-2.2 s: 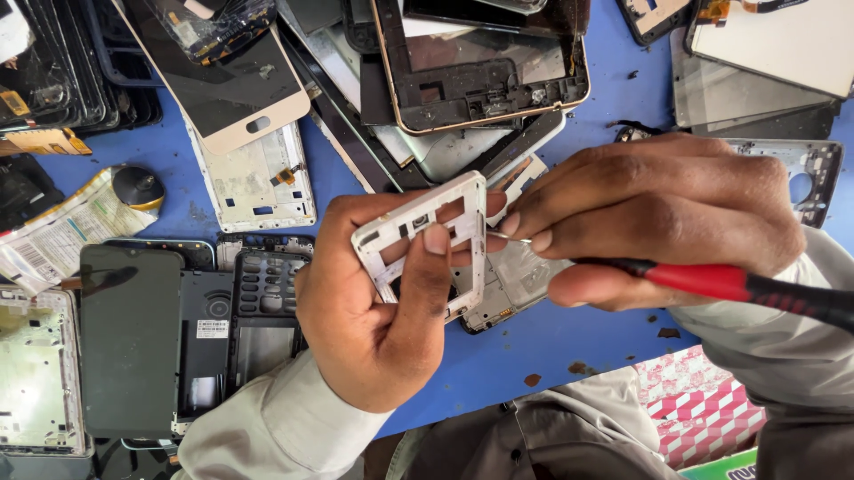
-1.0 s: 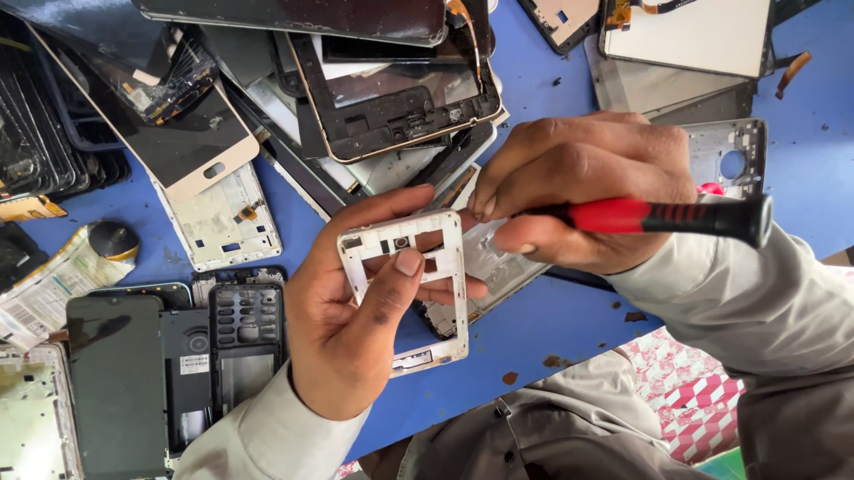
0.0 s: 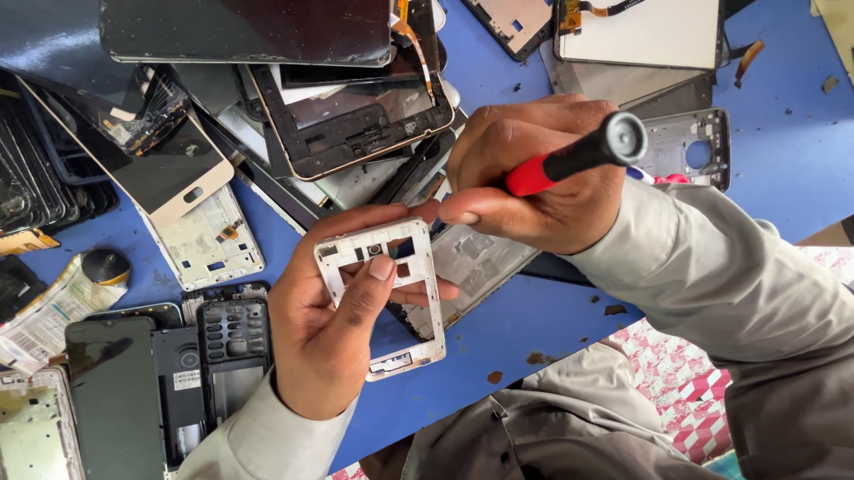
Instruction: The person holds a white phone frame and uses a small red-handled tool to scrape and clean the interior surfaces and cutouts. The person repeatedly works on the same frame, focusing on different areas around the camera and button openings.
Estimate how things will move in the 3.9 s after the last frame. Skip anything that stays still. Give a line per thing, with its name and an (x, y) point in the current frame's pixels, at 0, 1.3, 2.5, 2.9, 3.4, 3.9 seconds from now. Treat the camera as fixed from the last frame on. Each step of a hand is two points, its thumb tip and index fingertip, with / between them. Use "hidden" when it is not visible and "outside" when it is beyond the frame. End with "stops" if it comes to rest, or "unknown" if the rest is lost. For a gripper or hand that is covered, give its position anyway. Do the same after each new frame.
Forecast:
white plastic phone frame: (383, 299) (375, 318) (340, 301) (343, 295) (343, 281) (339, 278)
red and black screwdriver: (536, 173) (594, 103) (497, 252) (467, 313) (473, 292) (473, 288)
left hand: (380, 258)/(392, 211) (347, 282)/(396, 227) (175, 295)/(372, 197) (183, 283)/(366, 188) (220, 279)/(371, 180) (212, 284)/(384, 168)
right hand: (446, 222)/(484, 193) (528, 57)/(544, 29) (462, 238)/(456, 195) (418, 288)/(404, 294) (416, 271)/(406, 268) (413, 260)/(406, 265)

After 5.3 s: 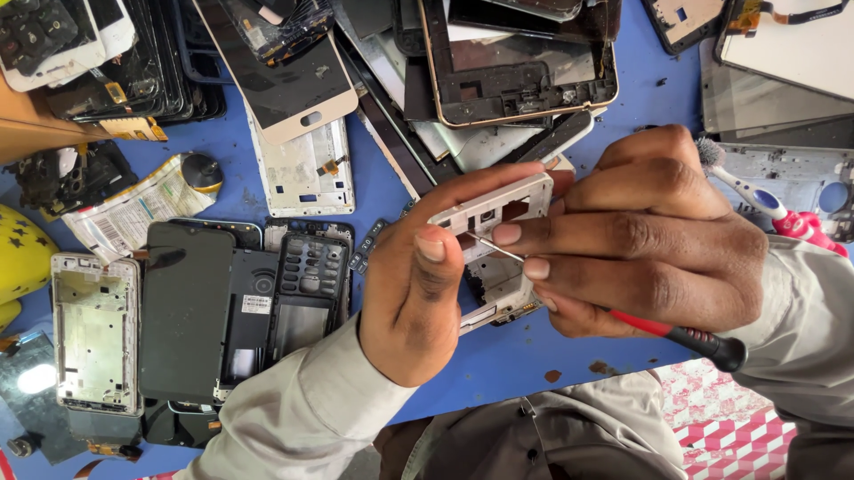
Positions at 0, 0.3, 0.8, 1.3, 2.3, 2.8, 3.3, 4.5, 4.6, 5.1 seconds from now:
white plastic phone frame: (494, 251) (491, 245) (496, 240) (506, 232) (510, 211) (508, 221) (502, 231) (501, 226) (498, 223) (497, 236)
left hand: (428, 245)/(525, 181) (421, 248)/(524, 160) (435, 237)/(536, 145) (472, 218)/(539, 151) (500, 215)/(539, 136) (493, 222)/(533, 144) (491, 231)/(532, 148) (481, 223)/(528, 149) (481, 223)/(525, 147) (479, 227)/(524, 157)
right hand: (538, 268)/(548, 265) (534, 265)/(543, 262) (535, 272)/(551, 268) (533, 263)/(557, 255) (523, 272)/(559, 255) (525, 267)/(566, 242) (541, 247)/(556, 247) (521, 257)/(542, 240) (525, 260)/(544, 238) (536, 246)/(546, 246)

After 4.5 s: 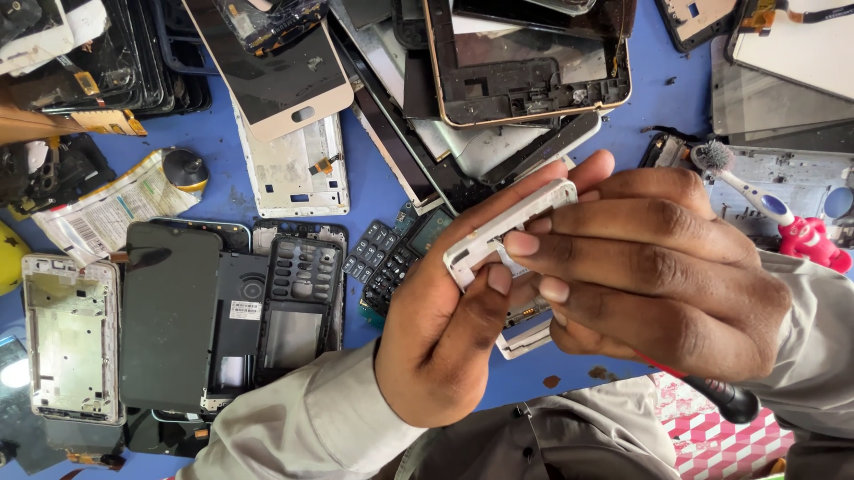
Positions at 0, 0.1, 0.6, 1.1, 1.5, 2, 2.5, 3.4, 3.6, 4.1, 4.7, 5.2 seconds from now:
white plastic phone frame: (515, 268) (513, 265) (510, 277) (516, 276) (526, 279) (516, 280) (516, 306) (494, 354) (491, 369) (485, 346) (485, 328) (487, 328)
red and black screwdriver: (624, 339) (625, 335) (625, 338) (641, 329) (656, 331) (649, 330) (688, 330) (847, 299) outside outside outside (786, 366)
left hand: (496, 269)/(542, 181) (496, 269)/(540, 180) (493, 271)/(538, 189) (502, 282)/(544, 194) (510, 277)/(546, 202) (498, 281)/(540, 200) (501, 297)/(531, 208) (425, 314)/(525, 191) (429, 321)/(532, 204) (417, 297)/(511, 203) (408, 278)/(501, 210) (399, 266)/(513, 188)
right hand: (531, 292)/(558, 281) (535, 294)/(560, 279) (546, 279)/(561, 286) (552, 296)/(560, 289) (562, 296)/(574, 292) (557, 305)/(568, 299) (604, 372)/(616, 330) (664, 211)/(729, 229) outside outside outside (807, 408)/(691, 279)

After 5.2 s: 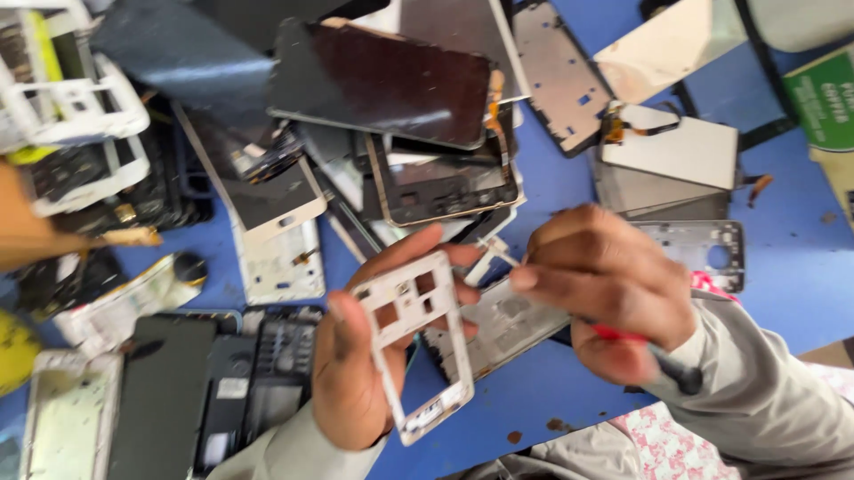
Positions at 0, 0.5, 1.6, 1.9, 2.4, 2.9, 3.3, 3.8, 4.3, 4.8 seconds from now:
white plastic phone frame: (416, 347) (400, 339) (403, 331) (401, 334) (404, 333) stops
red and black screwdriver: (600, 324) (501, 347) (513, 344) (513, 341) (521, 340) (521, 337) stops
left hand: (329, 299)/(431, 237) (323, 305)/(422, 222) (336, 326)/(435, 241) (329, 320)/(434, 242) (340, 314)/(436, 251) (344, 306)/(438, 248) (346, 300)/(439, 245) stops
right hand: (616, 350)/(535, 276) (456, 331)/(452, 326) (467, 327)/(460, 318) (469, 327)/(459, 314) (475, 313)/(467, 315) (470, 317)/(464, 313) stops

